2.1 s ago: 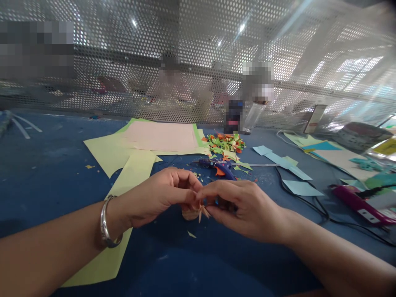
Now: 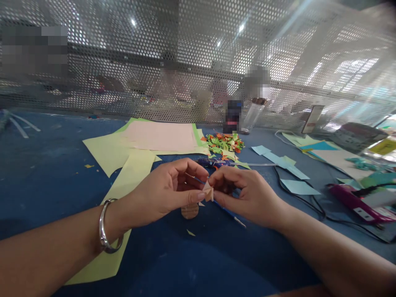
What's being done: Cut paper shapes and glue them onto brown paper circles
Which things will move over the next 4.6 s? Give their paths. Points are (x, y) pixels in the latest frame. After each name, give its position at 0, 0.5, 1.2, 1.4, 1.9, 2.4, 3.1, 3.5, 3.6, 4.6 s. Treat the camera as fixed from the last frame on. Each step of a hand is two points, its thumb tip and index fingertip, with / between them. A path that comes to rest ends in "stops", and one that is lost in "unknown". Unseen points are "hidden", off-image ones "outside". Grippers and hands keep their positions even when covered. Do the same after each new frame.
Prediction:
left hand: (211, 193)/(207, 180) (212, 195)/(206, 181) (209, 192)/(205, 180) (207, 190)/(205, 177) (193, 191)/(199, 191) (202, 200)/(203, 195) (194, 194)/(200, 198) (195, 195)/(202, 201) (195, 196)/(200, 204) (195, 198)/(202, 202)
right hand: (214, 196)/(210, 193) (213, 196)/(210, 194) (213, 196)/(210, 194) (215, 195)/(211, 194) (214, 196)/(207, 195) (213, 194)/(208, 194) (213, 197)/(207, 198) (214, 195)/(209, 201) stops

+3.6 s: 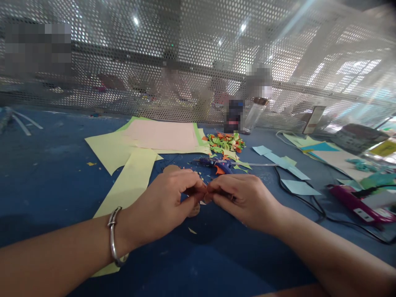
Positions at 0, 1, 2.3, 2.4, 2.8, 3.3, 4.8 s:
peach paper flower: (207, 196) (207, 194) (204, 198) (204, 192) (192, 168) (189, 161) (185, 157)
blue hot glue gun: (220, 165) (220, 165) (220, 165) (220, 165) (220, 165) (221, 167) (247, 134)
left hand: (197, 194)/(202, 202) (198, 196)/(204, 200) (198, 198)/(200, 204) (198, 190)/(198, 193) (194, 170)/(186, 170) (192, 164)/(183, 164) (188, 162)/(180, 160)
right hand: (215, 193)/(211, 199) (215, 193)/(210, 200) (214, 198)/(207, 203) (215, 190)/(209, 190) (228, 175)/(232, 177) (226, 178)/(232, 177) (235, 155)/(241, 155)

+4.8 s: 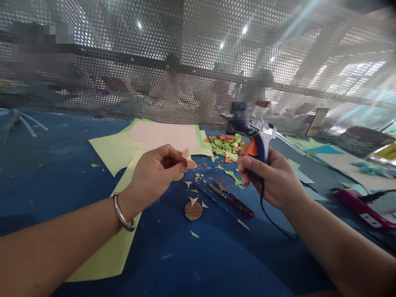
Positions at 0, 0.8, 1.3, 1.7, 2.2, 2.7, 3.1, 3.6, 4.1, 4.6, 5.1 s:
blue hot glue gun: (255, 137) (242, 147) (237, 152) (236, 152) (236, 152) (236, 152) (236, 150) (225, 159) (226, 161) stops
right hand: (240, 157)/(245, 157) (236, 169)/(250, 172) (238, 172)/(249, 177) (239, 171)/(253, 178) (240, 172)/(255, 178) (240, 171)/(256, 178) (239, 172)/(252, 177) (228, 169)/(237, 175) (210, 175)/(206, 173) (201, 178)/(195, 176) (202, 177)/(199, 179)

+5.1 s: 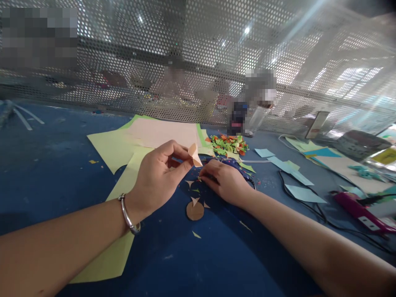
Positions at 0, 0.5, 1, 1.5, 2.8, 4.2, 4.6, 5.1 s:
peach paper flower: (195, 155) (195, 156) (200, 165) (204, 167) (204, 170) (208, 171) stops
tiny yellow-green paper piece: (199, 180) (200, 182) (213, 168) (212, 169) (209, 172) (212, 175) stops
left hand: (196, 162)/(191, 163) (194, 162)/(191, 163) (197, 171)/(198, 173) (201, 173)/(198, 177) (202, 175)/(198, 180) (199, 177)/(201, 182) stops
right hand: (204, 177)/(202, 179) (204, 180)/(201, 180) (219, 169)/(216, 169) (218, 171)/(218, 172) (215, 175)/(214, 178) (213, 180)/(214, 179) stops

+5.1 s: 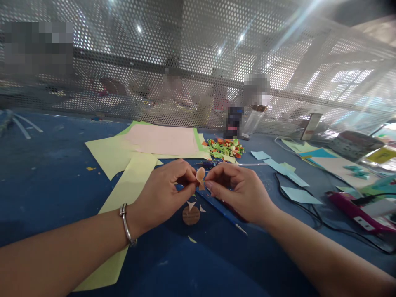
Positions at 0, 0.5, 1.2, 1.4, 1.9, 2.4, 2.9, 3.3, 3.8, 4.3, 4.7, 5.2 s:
tiny yellow-green paper piece: (204, 182) (203, 182) (203, 183) (203, 183) (202, 173) (204, 178) (203, 184) hidden hidden hidden hidden hidden
left hand: (193, 184)/(195, 188) (193, 183)/(195, 187) (193, 184)/(194, 189) (195, 183)/(193, 188) (193, 178)/(189, 181) (193, 182)/(192, 187) (196, 185)/(195, 188) (194, 186)/(195, 189) (195, 187)/(196, 190) (195, 189)/(195, 192) stops
right hand: (207, 185)/(207, 185) (207, 186)/(206, 187) (205, 187)/(205, 186) (204, 186)/(203, 184) (207, 182)/(206, 175) (206, 183)/(205, 179) (207, 185)/(206, 180) (208, 185)/(205, 180) (207, 186)/(206, 184) (208, 188)/(209, 187) stops

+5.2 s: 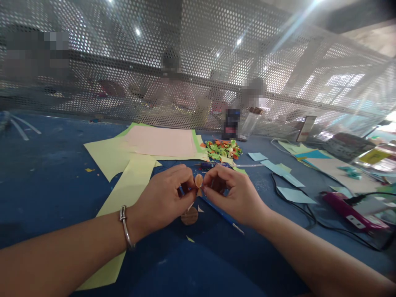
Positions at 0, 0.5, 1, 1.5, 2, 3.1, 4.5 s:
peach paper flower: (199, 183) (195, 175) (200, 177) (231, 151) (229, 145) hidden hidden
left hand: (194, 189)/(192, 193) (192, 181)/(188, 185) (196, 184)/(191, 189) (186, 179)/(182, 183) (182, 170)/(177, 177) (179, 193)/(184, 187) (187, 210)/(189, 212)
right hand: (205, 190)/(206, 189) (208, 183)/(207, 178) (211, 181)/(212, 184) (235, 152)/(235, 155) (231, 149)/(230, 150) (194, 208)/(189, 211) (208, 197)/(204, 197)

